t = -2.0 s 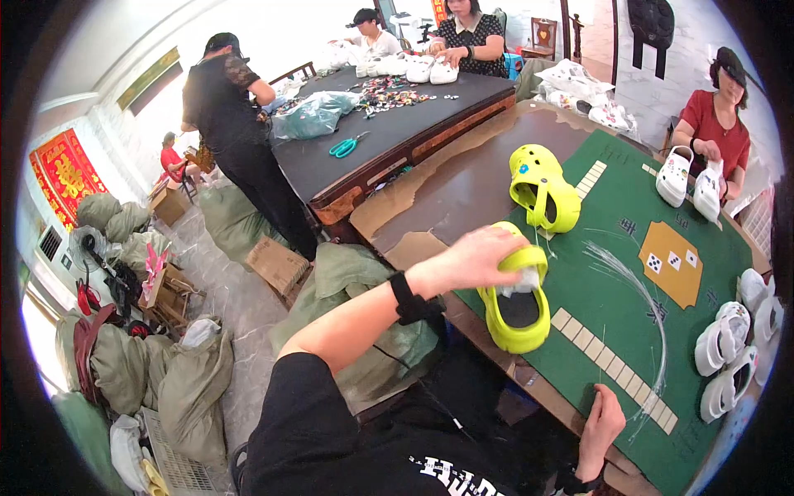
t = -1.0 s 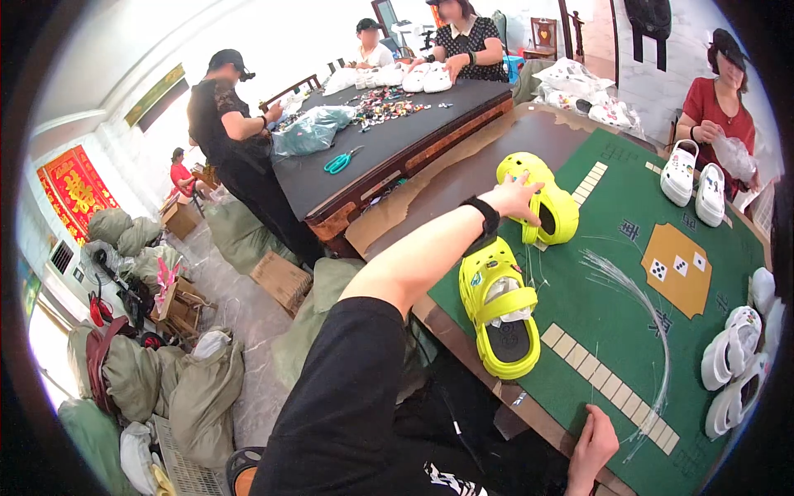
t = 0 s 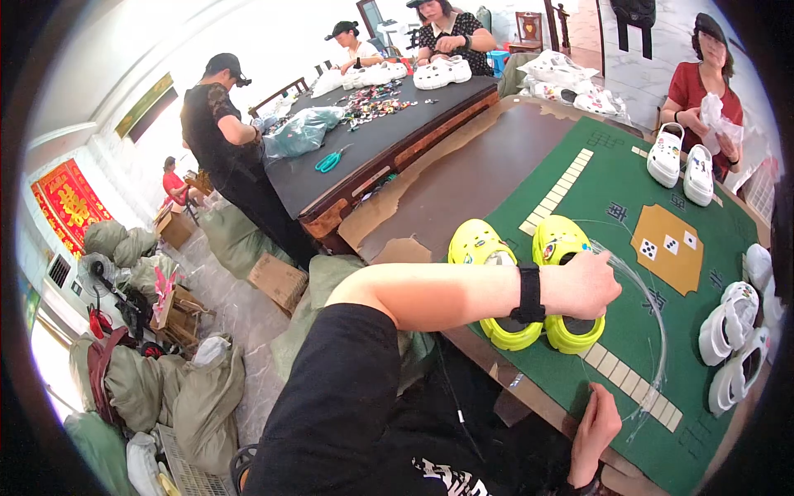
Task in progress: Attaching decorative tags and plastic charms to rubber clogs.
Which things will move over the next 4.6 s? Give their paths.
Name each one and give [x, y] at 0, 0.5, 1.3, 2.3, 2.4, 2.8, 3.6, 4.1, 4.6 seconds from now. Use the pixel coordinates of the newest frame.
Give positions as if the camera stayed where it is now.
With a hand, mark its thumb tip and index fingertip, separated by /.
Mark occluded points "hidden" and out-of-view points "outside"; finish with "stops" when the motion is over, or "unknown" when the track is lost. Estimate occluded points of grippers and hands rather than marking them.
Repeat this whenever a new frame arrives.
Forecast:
lime green clog with paper stuffing: [489, 263] [489, 263] [516, 296] [523, 296] stops
lime green clog with charms: [566, 275] [568, 283] [569, 329] [576, 330] stops
thin clear plastic tag tie: [587, 376] [567, 386] [525, 405] [518, 378] [521, 377] [525, 385] [534, 403] [531, 405] [562, 415]
left hand: [592, 304]/[591, 289] [464, 265]/[449, 235] [518, 284]/[537, 251] [495, 339]/[496, 307] [488, 340]/[493, 312] [509, 390]/[519, 367] [528, 407]/[534, 400] [528, 412]/[535, 405] [539, 418]/[545, 414]
right hand: [596, 396]/[596, 388] [591, 367]/[586, 361] [562, 429]/[556, 421] [539, 397]/[541, 388] [540, 402]/[543, 394] [548, 416]/[545, 407] [552, 422]/[541, 410] [550, 411]/[546, 398] [576, 407]/[575, 398]

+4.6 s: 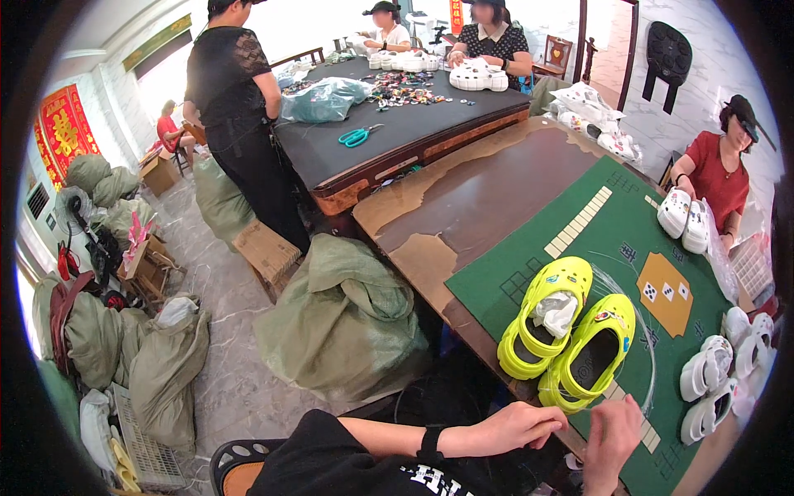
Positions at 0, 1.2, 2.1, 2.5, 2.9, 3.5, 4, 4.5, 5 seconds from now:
thin clear plastic tag tie: [578, 428] [576, 386] hidden hidden [501, 415] [509, 399] [509, 380] [535, 418] [532, 419]
left hand: [556, 430]/[560, 427] [561, 397]/[570, 388] [485, 354]/[490, 358] [469, 341]/[469, 346] [489, 361]/[491, 358] [520, 351]/[522, 349] [514, 349]/[517, 346] [554, 352]/[559, 333] [548, 307]/[551, 302]
right hand: [592, 421]/[594, 413] [593, 388]/[595, 383] [681, 412]/[675, 401] [625, 366]/[620, 365] [545, 355]/[548, 351] [551, 338]/[544, 333] [540, 341]/[537, 333] [585, 356]/[582, 341] [642, 380]/[636, 366]

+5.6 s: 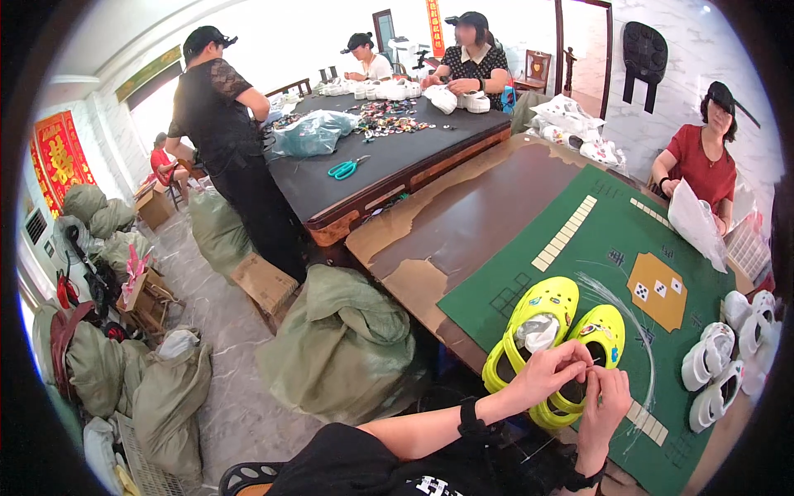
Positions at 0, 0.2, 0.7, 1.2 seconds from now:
thin clear plastic tag tie: [564, 422] [550, 425] [560, 395] [552, 392]
left hand: [584, 364]/[587, 362] [582, 361]/[587, 358] [575, 359]/[578, 357] [568, 359]/[570, 354]
right hand: [598, 373]/[598, 367] [595, 376]/[598, 369] [590, 378]/[594, 369] [585, 375]/[587, 380]

